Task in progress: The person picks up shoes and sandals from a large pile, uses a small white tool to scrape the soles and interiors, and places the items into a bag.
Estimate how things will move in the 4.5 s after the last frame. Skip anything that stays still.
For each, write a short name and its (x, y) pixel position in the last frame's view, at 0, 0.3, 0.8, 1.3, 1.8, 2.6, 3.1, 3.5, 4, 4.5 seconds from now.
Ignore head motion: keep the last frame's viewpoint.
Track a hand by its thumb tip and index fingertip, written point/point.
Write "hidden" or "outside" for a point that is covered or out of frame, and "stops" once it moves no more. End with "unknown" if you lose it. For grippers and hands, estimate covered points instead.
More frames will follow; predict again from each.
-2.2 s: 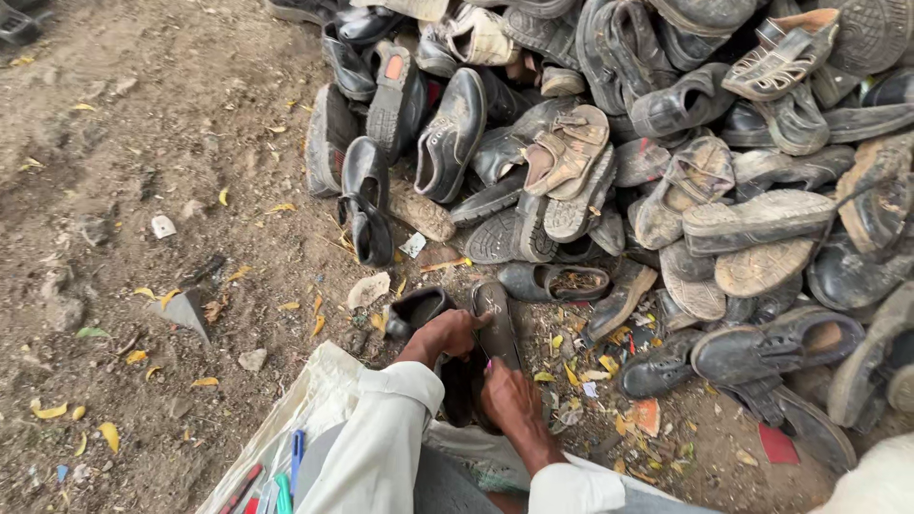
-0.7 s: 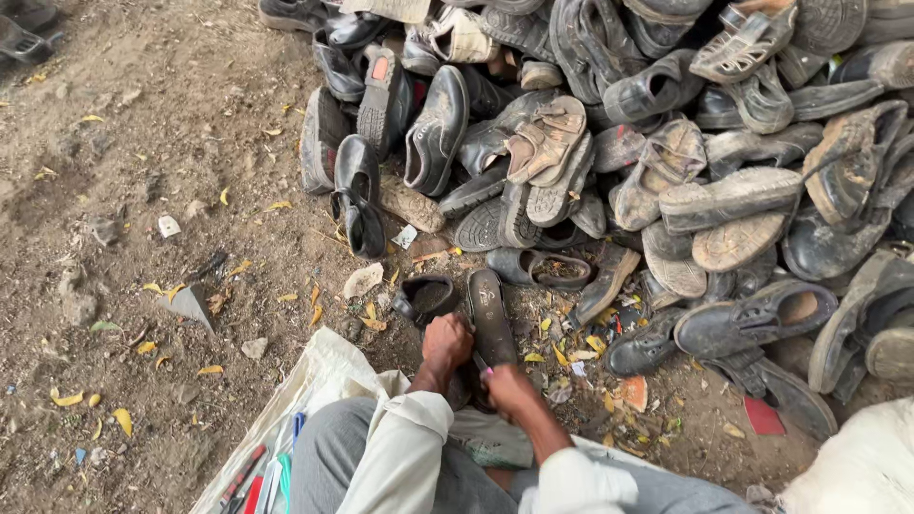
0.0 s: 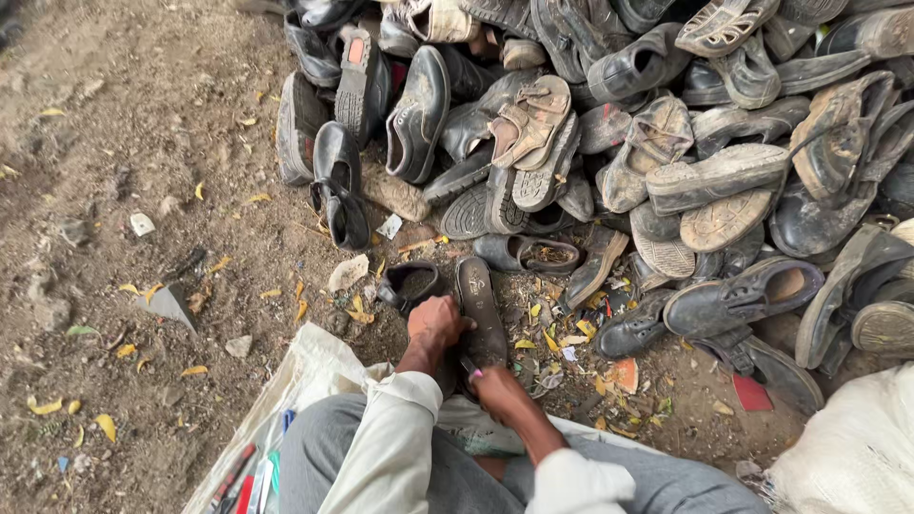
knife with pink handle: (471, 370) (475, 387) (491, 389) (482, 396) (482, 419) (524, 363) (536, 348) (531, 344) (524, 339) (550, 338)
black leather shoe upper: (417, 296) (418, 295) (421, 295) (420, 291) (425, 291) (440, 290) (82, 324) hidden hidden hidden
dark shoe sole: (481, 314) (482, 321) (491, 321) (486, 320) (494, 324) (494, 332) (485, 327) (485, 327) (484, 320) (238, 123)
left hand: (475, 325)/(449, 318) (476, 326)/(452, 321) (477, 316)/(465, 317) (477, 310)/(464, 312) (480, 314)/(465, 315) (480, 277)/(471, 272) (110, 264)/(109, 232) unknown
right hand: (474, 375)/(481, 398) (476, 393)/(486, 407) (489, 396)/(503, 420) (486, 406)/(487, 425) (484, 429)/(492, 440) (527, 363)/(526, 362) (522, 348)/(531, 343) (520, 351)/(530, 347) (506, 366)/(514, 363) (540, 342)/(524, 356)

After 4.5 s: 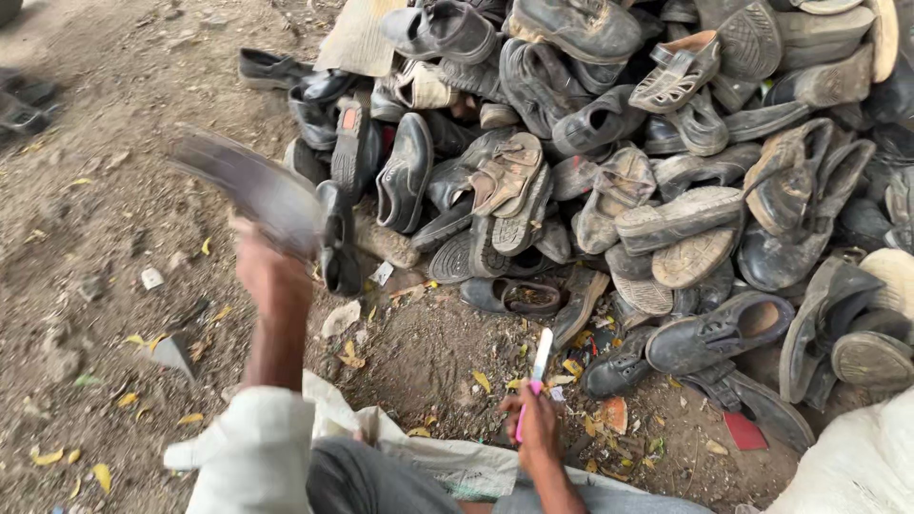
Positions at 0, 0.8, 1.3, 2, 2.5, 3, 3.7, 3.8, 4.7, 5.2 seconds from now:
knife with pink handle: (537, 380) (568, 382) (563, 384) (561, 375) (520, 373) (494, 380) (488, 361) (489, 356) (501, 374) (501, 379)
small black strap shoe: (511, 297) (485, 317) (483, 333) (479, 335) (479, 327) (476, 338) (472, 333) (472, 332) (477, 329) (480, 330)
left hand: (309, 248)/(311, 250) (488, 372)/(488, 371) (464, 374)/(471, 343) (372, 299)/(371, 307) (488, 348)/(472, 322) (465, 357)/(470, 324) (476, 358)/(469, 353) (476, 357)/(471, 352) (481, 347)/(480, 341) (484, 349)/(484, 341)
right hand: (527, 384)/(513, 399) (557, 385)/(542, 390) (553, 384)/(538, 395) (549, 378)/(535, 388) (517, 384)/(510, 393) (498, 394)/(501, 377) (492, 373)/(495, 358) (494, 373)/(497, 359) (500, 391)/(505, 373) (500, 392)/(504, 376)

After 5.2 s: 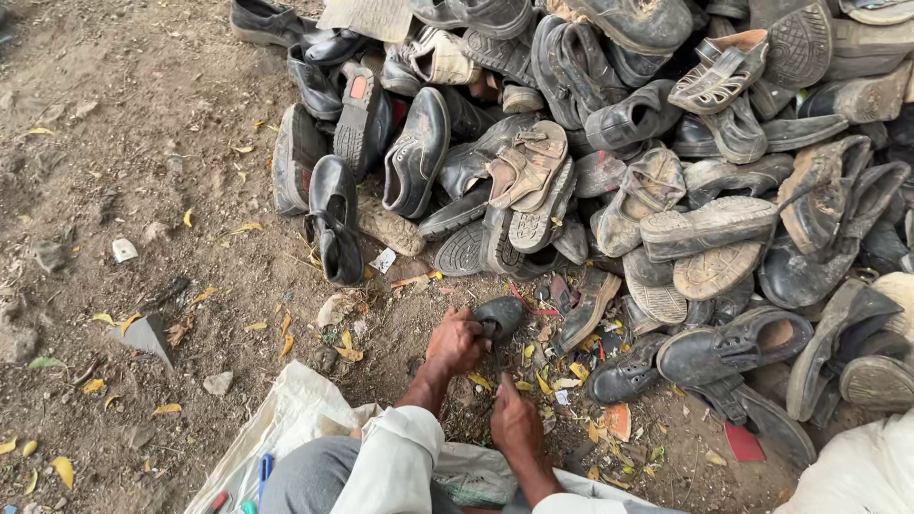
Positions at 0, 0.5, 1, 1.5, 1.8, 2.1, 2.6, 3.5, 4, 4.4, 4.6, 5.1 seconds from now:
knife with pink handle: (503, 374) (497, 361) (493, 363) (484, 370) (478, 386) (476, 402) (486, 389) (481, 371) (471, 381) (462, 390) (466, 389) (487, 396)
small black strap shoe: (486, 324) (487, 320) (484, 318) (476, 310) (478, 310) (481, 311) (483, 311) (481, 308) (483, 307) (486, 306) (486, 305) (484, 313)
left hand: (489, 344)/(488, 335) (492, 336)/(486, 328) (495, 340)/(497, 327) (489, 329)/(485, 318) (492, 327)/(483, 316) (486, 326)/(480, 311) (494, 343)/(494, 340) (490, 328)/(487, 328) (488, 320)/(484, 322) (485, 316)/(486, 322) (480, 308)/(482, 314) (473, 364)/(462, 359)
right hand: (502, 388)/(506, 371) (498, 375)/(499, 363) (494, 366)/(490, 356) (485, 381)/(484, 370) (479, 392)/(475, 391) (478, 413)/(472, 415) (488, 395)/(477, 390) (484, 379)/(481, 381) (469, 396)/(465, 394) (468, 387)/(454, 393) (460, 409)/(451, 414) (485, 405)/(475, 406)

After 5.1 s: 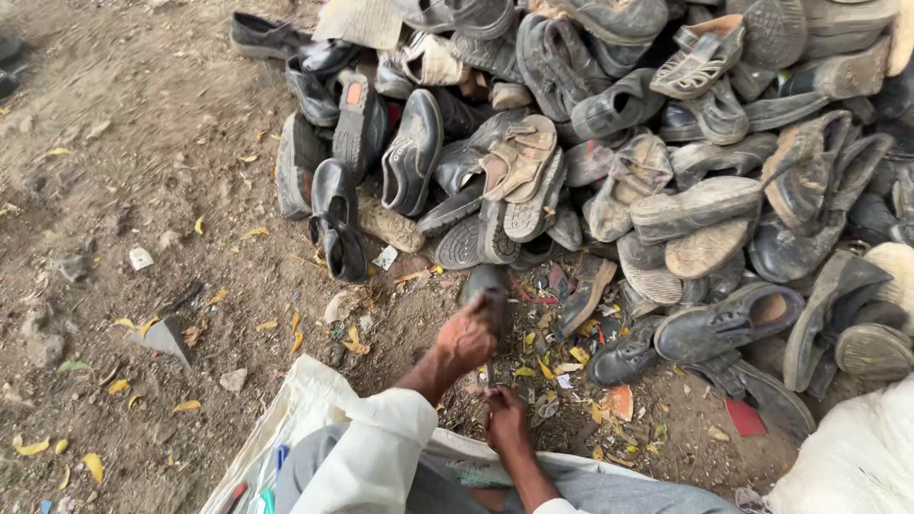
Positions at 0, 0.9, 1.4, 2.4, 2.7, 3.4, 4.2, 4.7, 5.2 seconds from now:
knife with pink handle: (491, 385) (512, 375) (502, 364) (504, 378) (507, 367) (489, 371) (490, 349) (479, 369) (500, 365)
small black strap shoe: (486, 304) (469, 307) (466, 313) (474, 312) (465, 322) (471, 318) (477, 306) (482, 300) (497, 312)
left hand: (476, 354)/(466, 350) (512, 338)/(511, 328) (511, 328)/(509, 325) (487, 325)/(483, 324) (492, 332)/(490, 327) (496, 327)/(492, 323) (491, 314)/(490, 311) (490, 312)/(480, 289) (493, 342)/(494, 339)
right hand: (490, 394)/(480, 395) (513, 385)/(504, 392) (502, 374)/(493, 374) (501, 386)/(499, 389) (506, 379)/(499, 384) (489, 384)/(486, 382) (486, 345)/(488, 349) (485, 387)/(476, 385) (502, 375)/(494, 375)

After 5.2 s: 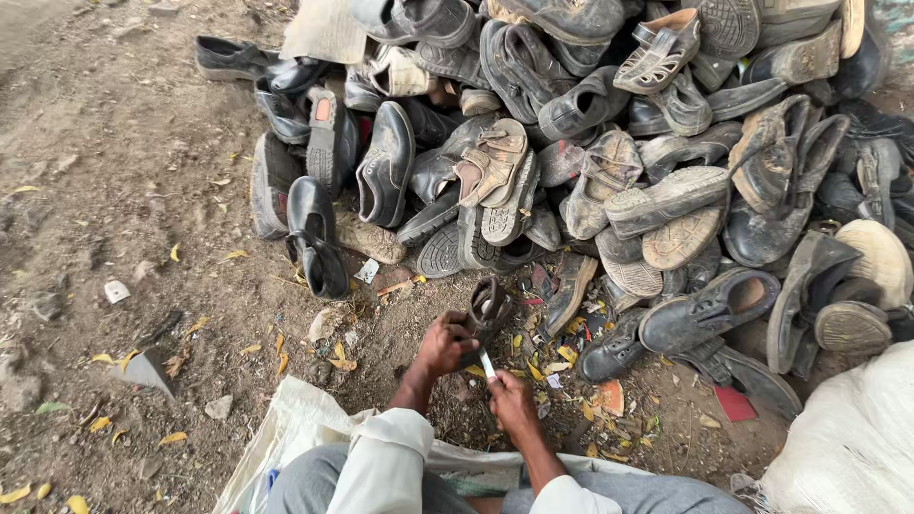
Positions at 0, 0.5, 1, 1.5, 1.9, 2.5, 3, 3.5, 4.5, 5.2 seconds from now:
knife with pink handle: (488, 370) (487, 384) (479, 403) (497, 384) (497, 390) (489, 393) (492, 383) (513, 353) (497, 367) (496, 370)
small black strap shoe: (481, 317) (479, 308) (491, 312) (492, 309) (506, 310) (507, 312) (519, 309) (507, 310) (500, 313) (514, 321)
left hand: (479, 347)/(480, 345) (478, 330)/(471, 323) (479, 327)/(472, 320) (495, 328)/(493, 336) (496, 332)/(498, 333) (497, 323)/(495, 318) (490, 314)/(498, 320) (483, 335)/(476, 322) (474, 334)/(474, 329) (476, 306)/(474, 309)
right hand: (491, 380)/(484, 381) (485, 397)/(480, 404) (480, 402)/(478, 407) (493, 388)/(493, 391) (496, 396)/(493, 397) (491, 396)/(487, 393) (488, 382)/(474, 389) (515, 362)/(519, 344) (499, 371)/(499, 373) (498, 384)/(501, 375)

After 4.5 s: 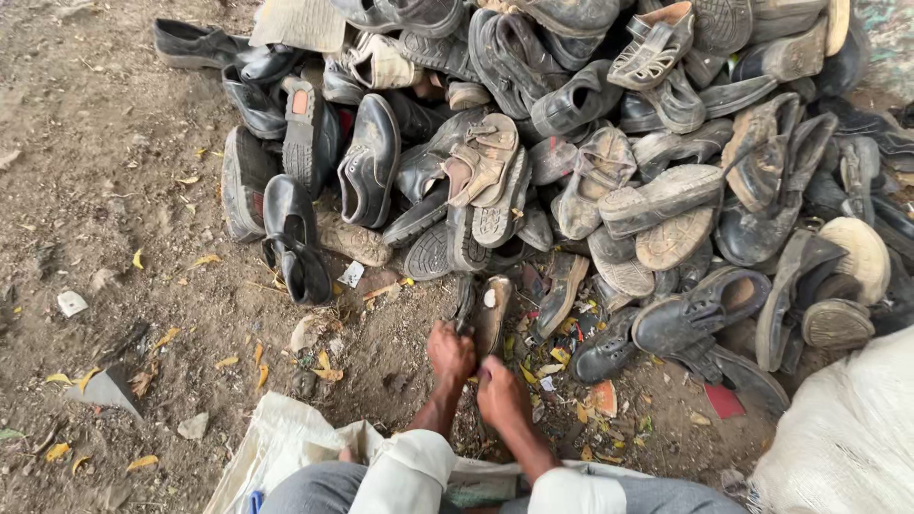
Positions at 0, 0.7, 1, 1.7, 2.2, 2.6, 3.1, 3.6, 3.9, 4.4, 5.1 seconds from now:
knife with pink handle: (483, 371) (482, 374) (477, 367) (462, 370) (462, 388) (459, 383) (456, 386) (431, 381) (413, 378) (524, 377) (524, 382)
small black strap shoe: (483, 314) (499, 323) (496, 322) (492, 322) (494, 331) (504, 328) (504, 325) (499, 323) (497, 328) (499, 323) (494, 307)
left hand: (457, 337)/(457, 331) (459, 309)/(457, 311) (445, 324)/(444, 332) (440, 330)/(447, 327) (452, 330)/(454, 334) (469, 335)/(463, 342) (475, 335)/(466, 336) (474, 334)/(467, 334) (473, 336)/(466, 332) (467, 331)/(465, 325) (499, 362)/(474, 334)
right hand: (485, 375)/(485, 377) (484, 388)/(487, 379) (478, 375)/(482, 369) (461, 374)/(460, 376) (462, 395)/(464, 396) (465, 392)/(464, 385) (459, 389)/(451, 393) (436, 395)/(448, 395) (429, 410)/(434, 398) (528, 379)/(529, 380) (526, 376)/(524, 368)

